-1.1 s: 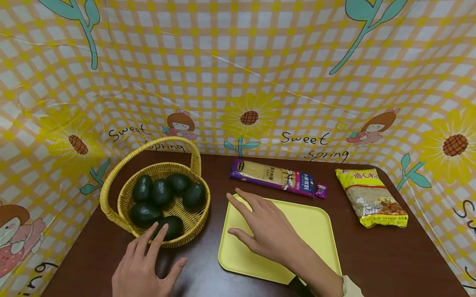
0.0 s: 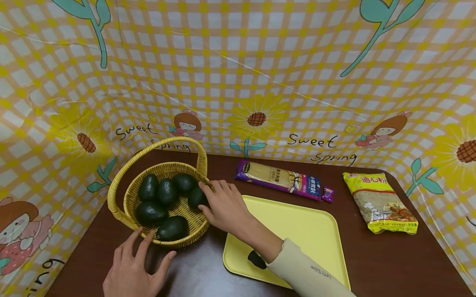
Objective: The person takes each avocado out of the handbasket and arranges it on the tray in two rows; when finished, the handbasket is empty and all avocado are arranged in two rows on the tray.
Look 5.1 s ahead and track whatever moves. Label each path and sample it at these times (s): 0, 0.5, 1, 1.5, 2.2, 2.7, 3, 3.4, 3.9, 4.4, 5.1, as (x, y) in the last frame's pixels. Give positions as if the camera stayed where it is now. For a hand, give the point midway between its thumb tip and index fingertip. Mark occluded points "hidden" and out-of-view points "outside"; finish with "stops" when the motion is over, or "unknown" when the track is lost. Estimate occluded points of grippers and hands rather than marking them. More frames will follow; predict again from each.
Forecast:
dark green avocado: (197, 198) (197, 198) (194, 201) (193, 203) (194, 201) (197, 193) (201, 190) (209, 189) (224, 189) (233, 194) (242, 202)
right hand: (212, 194) (207, 195) (205, 200) (207, 204) (206, 200) (208, 193) (211, 190) (218, 187) (232, 187) (242, 191) (251, 199)

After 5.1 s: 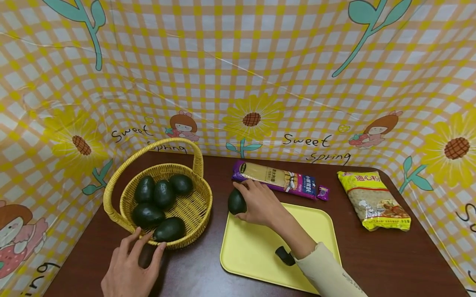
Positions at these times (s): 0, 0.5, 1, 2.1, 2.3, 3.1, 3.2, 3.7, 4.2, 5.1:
right hand: (247, 199) (249, 202) (249, 203) (241, 200) (238, 199) (209, 206) (206, 208) (193, 219) (187, 225) (179, 228)

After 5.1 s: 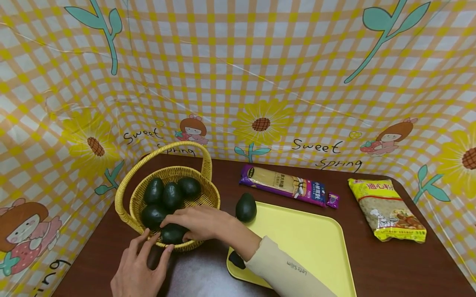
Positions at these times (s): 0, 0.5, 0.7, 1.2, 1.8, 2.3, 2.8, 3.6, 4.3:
dark green avocado: (175, 233) (179, 226) (181, 225) (183, 224) (184, 219) (191, 216) (202, 209) (226, 202) (246, 203)
right hand: (187, 231) (185, 225) (189, 226) (194, 225) (193, 219) (200, 214) (210, 207) (233, 201) (255, 200)

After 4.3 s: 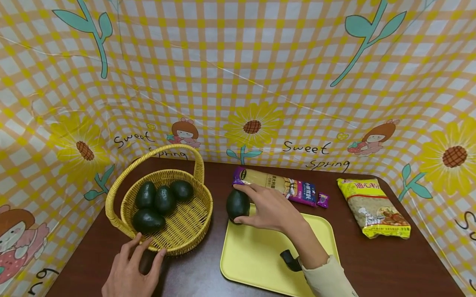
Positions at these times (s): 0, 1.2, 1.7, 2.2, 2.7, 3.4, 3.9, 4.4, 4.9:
dark green avocado: (238, 205) (258, 210) (260, 213) stops
right hand: (247, 201) (267, 207) (269, 210) (269, 212) (269, 212) (262, 208) (249, 205) (232, 207) (220, 212)

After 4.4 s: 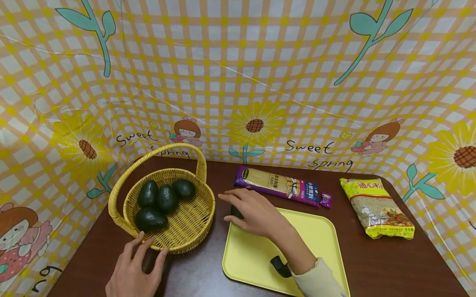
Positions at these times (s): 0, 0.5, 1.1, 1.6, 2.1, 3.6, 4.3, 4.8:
right hand: (235, 207) (223, 211) (207, 216) (195, 219) (186, 220) (166, 222) (165, 224) (164, 225)

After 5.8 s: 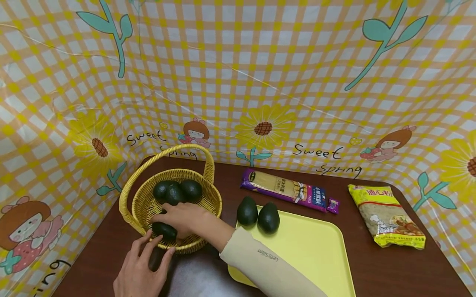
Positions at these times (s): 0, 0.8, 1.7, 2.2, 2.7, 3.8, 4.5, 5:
dark green avocado: (164, 229) (169, 229) (181, 224) (192, 217) (208, 211) (244, 217) (268, 215) (278, 214)
right hand: (178, 231) (181, 231) (191, 225) (201, 218) (217, 212) (251, 217) (274, 215) (286, 215)

